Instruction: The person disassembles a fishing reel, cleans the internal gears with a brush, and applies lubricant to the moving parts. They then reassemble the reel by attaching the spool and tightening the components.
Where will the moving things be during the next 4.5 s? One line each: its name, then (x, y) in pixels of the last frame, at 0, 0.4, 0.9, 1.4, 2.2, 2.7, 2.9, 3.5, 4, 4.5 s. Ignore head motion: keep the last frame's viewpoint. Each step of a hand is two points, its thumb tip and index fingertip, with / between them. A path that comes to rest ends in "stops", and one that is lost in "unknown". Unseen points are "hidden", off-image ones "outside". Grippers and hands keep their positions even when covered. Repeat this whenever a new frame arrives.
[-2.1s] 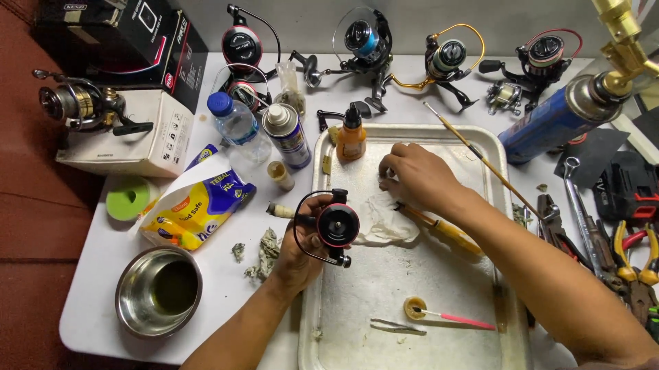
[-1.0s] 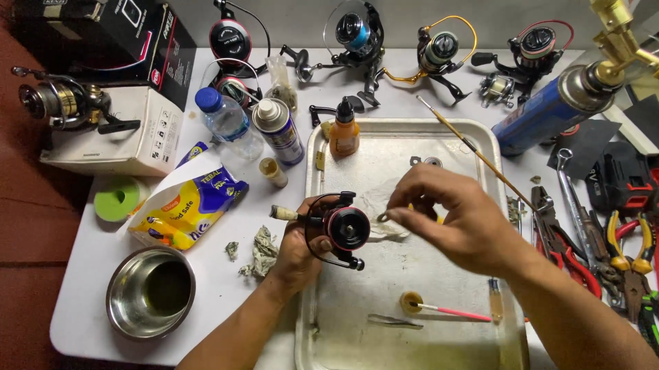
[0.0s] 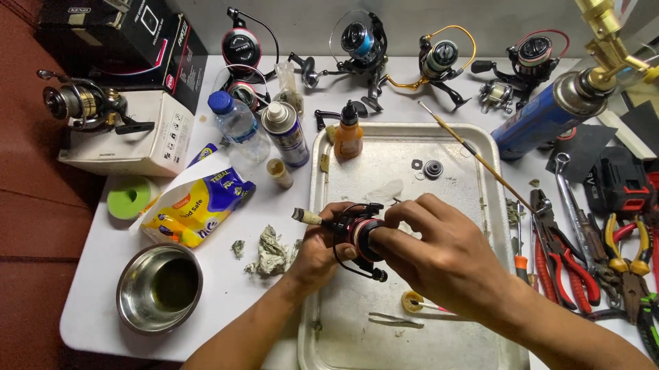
black and red spinning reel: (358, 235) (378, 232) (421, 238) (403, 228) (395, 206) (349, 173) (342, 175) (346, 183) (363, 198) (364, 199)
white tissue: (384, 195) (384, 195) (384, 195) hidden hidden (374, 221) (351, 261) (363, 307) stops
round metal washer: hidden hidden hidden hidden hidden (355, 171) (349, 175) (352, 183) (369, 200) (371, 200)
left hand: (355, 250)/(359, 209) (369, 246)/(369, 201) (407, 251)/(417, 207) (398, 243)/(390, 195) (402, 226)/(384, 180) (342, 180)/(337, 152) (332, 186)/(328, 152) (331, 188)/(335, 159) (350, 202)/(354, 171) (356, 204)/(357, 170)
right hand: (377, 242)/(374, 233) (399, 241)/(403, 226) (466, 248)/(446, 243) (441, 241)/(435, 228) (422, 214)/(431, 203) (399, 230)/(402, 212) (377, 255)/(372, 250) (382, 275)/(385, 263) (433, 184)/(441, 155) (431, 173)/(434, 160)

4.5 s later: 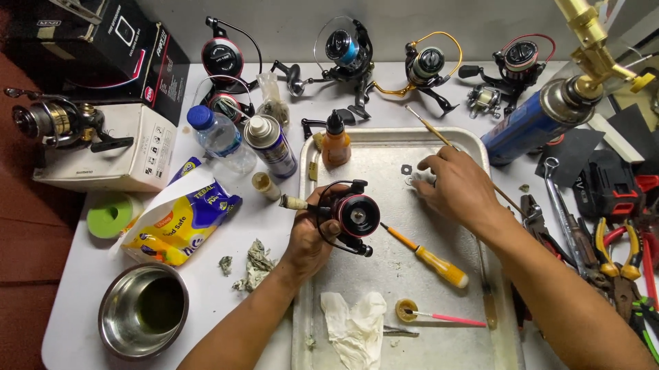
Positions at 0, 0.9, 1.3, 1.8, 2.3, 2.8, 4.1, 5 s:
black and red spinning reel: (351, 215) (352, 219) (355, 220) (352, 222) (354, 225) (348, 215) (352, 221) (352, 243)
dark squarish washer: (406, 169) (406, 168) (381, 213) (366, 222) hidden hidden hidden hidden
thin wire retaining ring: (409, 181) hidden hidden hidden hidden hidden (372, 217) hidden
left hand: (342, 221)/(343, 184) (345, 228)/(349, 185) (349, 232)/(349, 187) (350, 233)/(348, 188) (344, 235)/(348, 194) (339, 222)/(341, 185) (345, 229)/(349, 188) (343, 241)/(365, 212)
right hand: (419, 182)/(422, 169) (407, 175)/(409, 165) (387, 218)/(387, 214) (374, 221)/(373, 218) (369, 236)/(366, 221) (415, 180)/(414, 171) (378, 220)/(372, 211) (377, 243)/(364, 244)

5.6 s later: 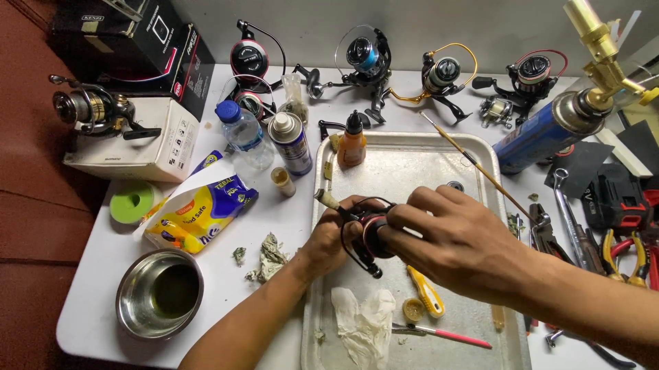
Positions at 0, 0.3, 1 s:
black and red spinning reel: (371, 233) (374, 219) (369, 211)
left hand: (361, 227)/(379, 205) (371, 234)/(365, 194) (376, 231)/(344, 190)
right hand: (383, 242)/(384, 231) (394, 227)/(400, 214) (400, 214)/(397, 207)

